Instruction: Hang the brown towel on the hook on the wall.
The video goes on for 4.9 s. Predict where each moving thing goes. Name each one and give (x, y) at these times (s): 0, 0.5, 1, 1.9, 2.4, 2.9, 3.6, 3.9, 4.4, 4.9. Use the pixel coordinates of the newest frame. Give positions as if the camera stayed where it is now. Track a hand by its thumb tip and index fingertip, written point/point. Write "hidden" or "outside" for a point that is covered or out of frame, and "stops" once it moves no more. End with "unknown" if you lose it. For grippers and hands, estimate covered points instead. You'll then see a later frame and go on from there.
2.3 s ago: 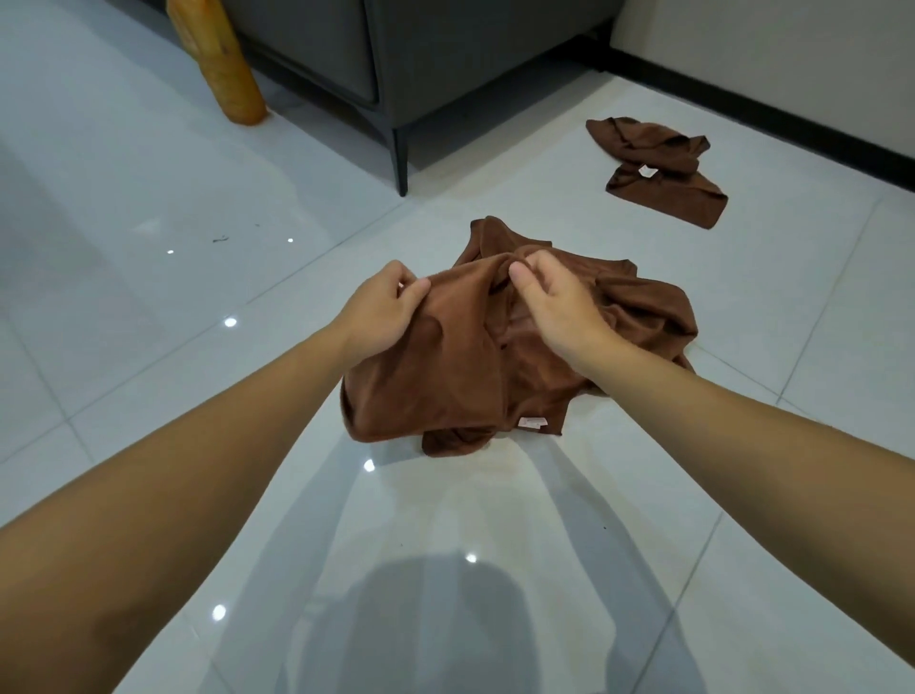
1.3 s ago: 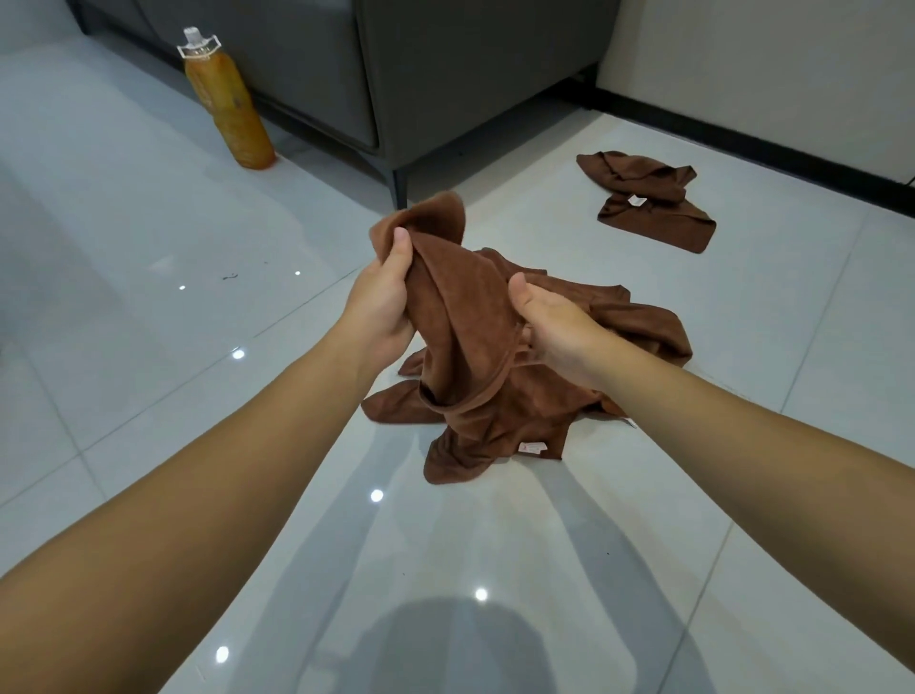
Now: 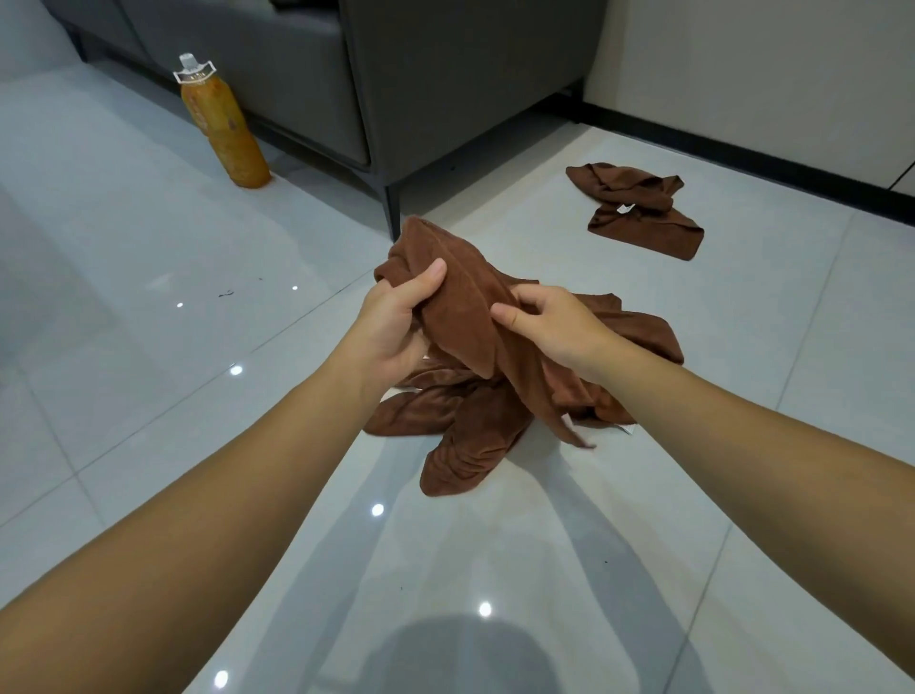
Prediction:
brown towel: (465, 312) (472, 337) (475, 357) (456, 349) (441, 322) (425, 254) (433, 209) (442, 185) (452, 222) (462, 234)
left hand: (447, 265)/(451, 255) (421, 268)/(425, 269) (467, 281)/(481, 279) (316, 232)/(317, 247) (285, 185)/(278, 197) (255, 129)/(249, 122) (242, 88)/(239, 66) (247, 67)/(198, 8) (239, 78)/(240, 70) (280, 91)/(254, 69)
right hand: (489, 305)/(490, 321) (524, 261)/(511, 277) (477, 283)/(467, 333) (593, 244)/(607, 249) (579, 219)/(577, 182) (597, 133)/(588, 122) (614, 69)/(616, 28) (641, 29)/outside (649, 56)/(641, 56) (647, 88)/(652, 67)

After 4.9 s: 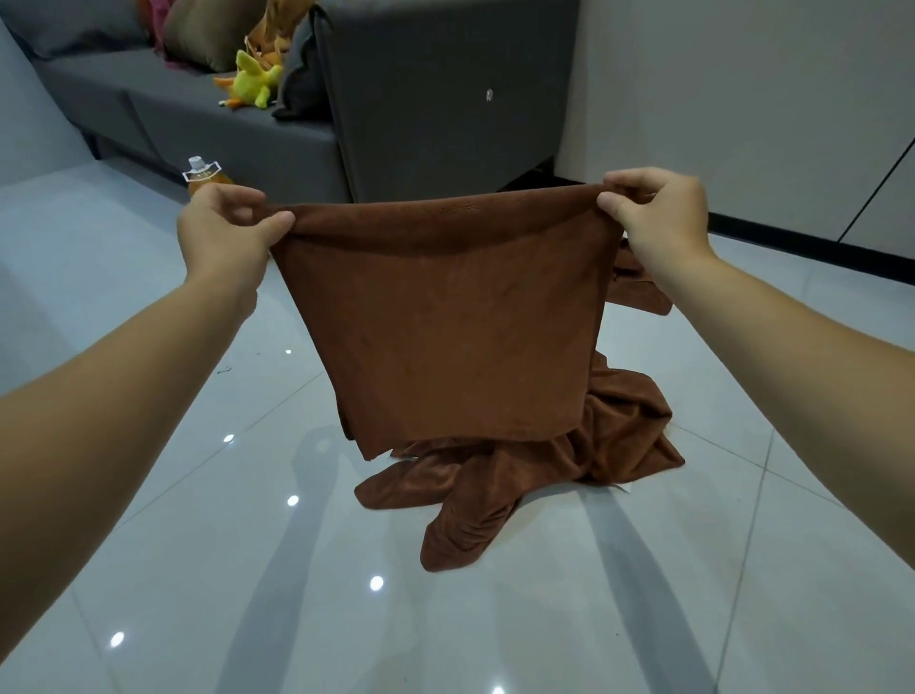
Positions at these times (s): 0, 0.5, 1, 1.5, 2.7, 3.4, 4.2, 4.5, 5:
brown towel: (450, 318) (451, 224) outside hidden hidden hidden hidden hidden hidden
left hand: (286, 208)/(264, 192) (268, 138)/(270, 139) outside unknown
right hand: (602, 191)/(605, 173) (632, 156)/(633, 151) outside unknown

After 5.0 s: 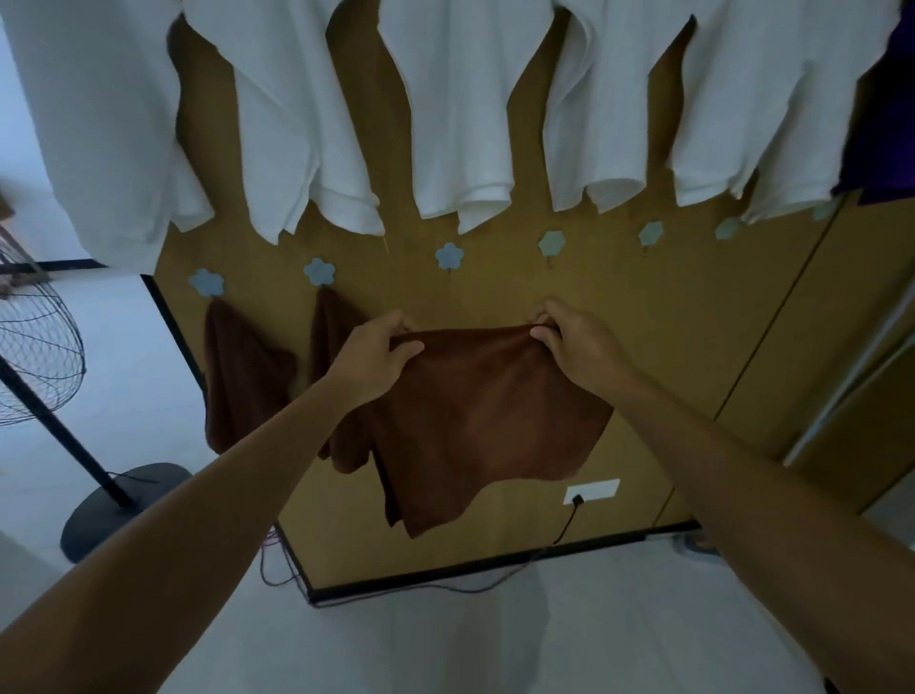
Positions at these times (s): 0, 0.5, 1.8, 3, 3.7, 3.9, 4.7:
brown towel: (479, 412) (470, 378) (473, 348) (460, 354) (459, 355) (459, 351) (453, 349)
left hand: (419, 340)/(418, 340) (402, 316)/(435, 307) (449, 304)/(434, 309) (450, 312)/(444, 312) (443, 317)/(438, 313) (451, 352)/(439, 349) (432, 336)/(404, 305)
right hand: (534, 330)/(534, 321) (508, 304)/(489, 307) (454, 290)/(460, 282) (467, 299)/(469, 298) (474, 304)/(476, 308) (475, 315)/(476, 312) (459, 315)/(473, 293)

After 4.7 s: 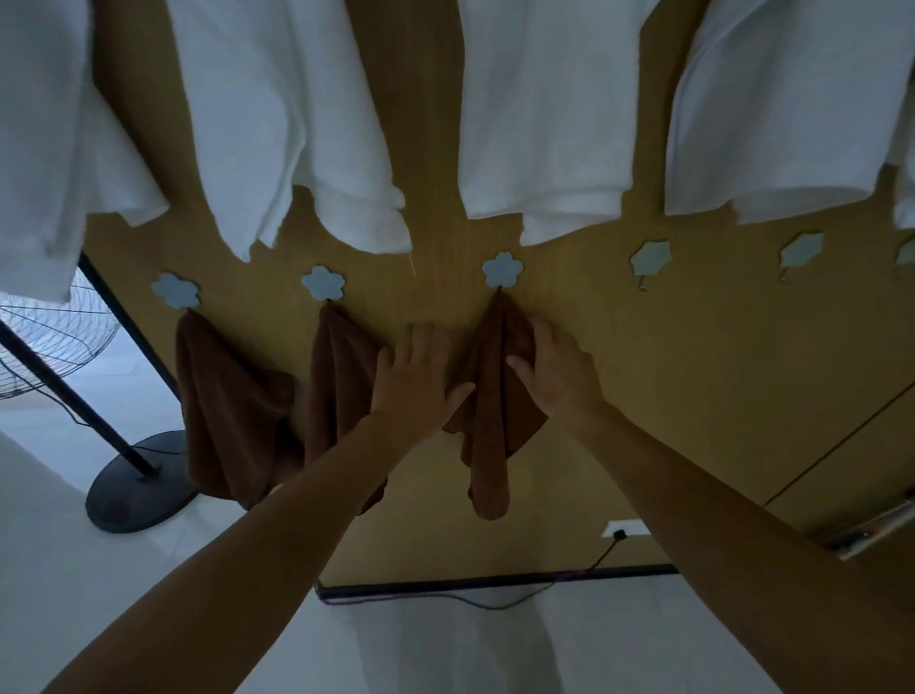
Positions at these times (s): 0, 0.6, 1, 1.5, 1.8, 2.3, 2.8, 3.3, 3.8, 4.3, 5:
left hand: (469, 381)/(435, 331) (434, 423)/(392, 358) (293, 653)/(184, 589) unknown
right hand: (509, 352)/(530, 319) (469, 419)/(470, 347) (345, 596)/(304, 507) unknown

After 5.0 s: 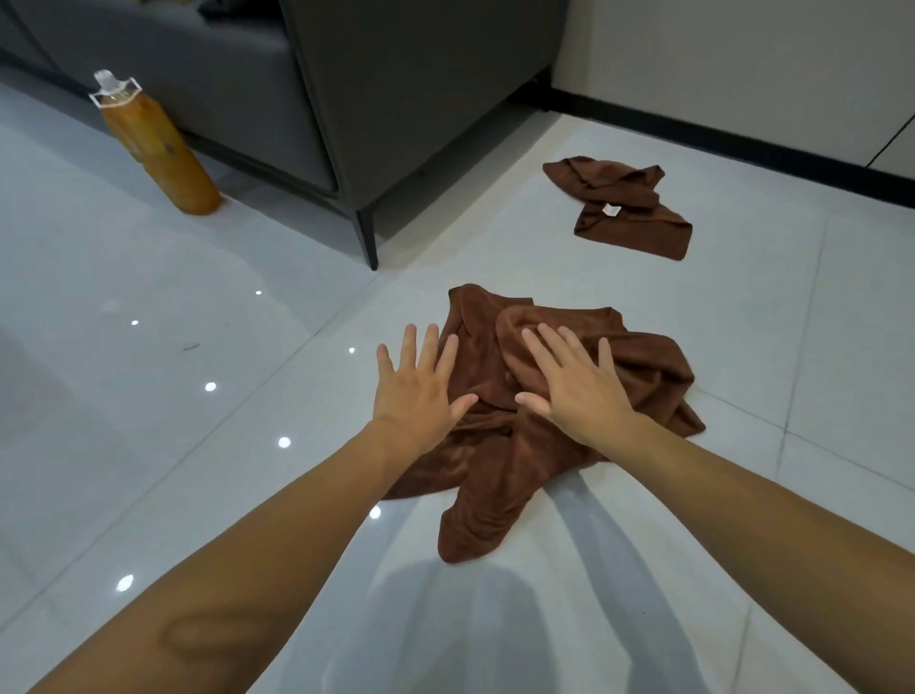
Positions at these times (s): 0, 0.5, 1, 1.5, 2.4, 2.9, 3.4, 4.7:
brown towel: (593, 365) (593, 365) (593, 364) (566, 362) (552, 365) (514, 341) (565, 340) (539, 327)
left hand: (477, 389)/(453, 330) (510, 401)/(489, 343) (529, 407)/(509, 353) (531, 305)/(542, 314) (568, 321)/(548, 298) (492, 253)/(480, 245) (492, 289)/(482, 334) (472, 297)/(446, 208)
right hand: (516, 390)/(529, 325) (533, 423)/(531, 374) (545, 380)/(539, 368) (567, 296)/(564, 288) (550, 258)/(532, 295) (556, 316)/(543, 340) (587, 236)/(570, 247) (597, 303)/(597, 243)

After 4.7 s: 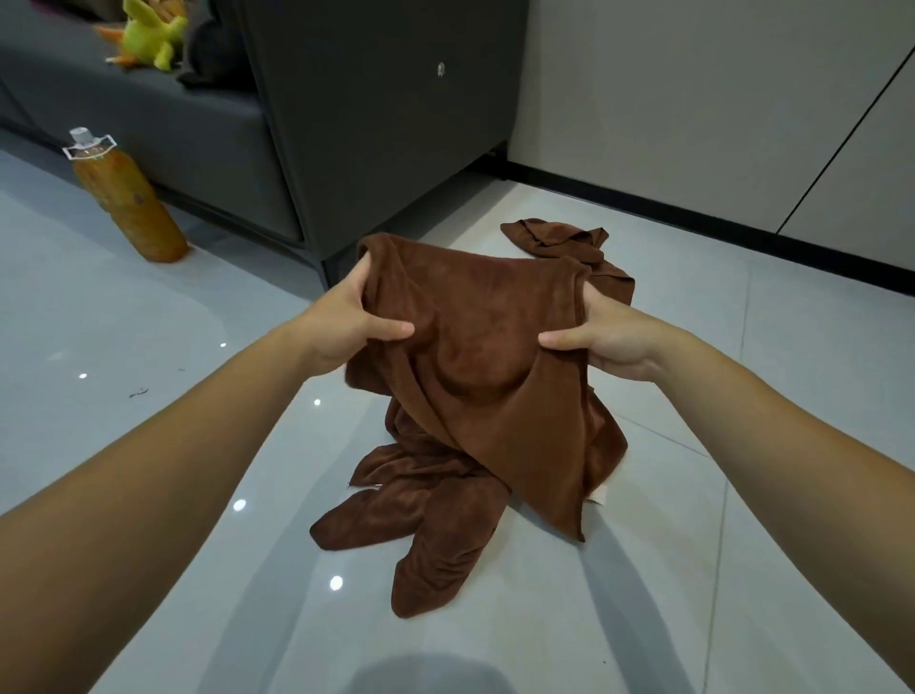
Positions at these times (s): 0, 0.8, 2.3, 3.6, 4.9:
brown towel: (489, 365) (511, 372) (453, 298) (485, 190) hidden
left hand: (418, 331)/(397, 252) (386, 339)/(399, 337) (299, 179)/(289, 154) (340, 75)/(340, 91) unknown
right hand: (535, 338)/(535, 285) (577, 253)/(565, 252) (612, 192)/(618, 182) (640, 110)/(655, 105) unknown

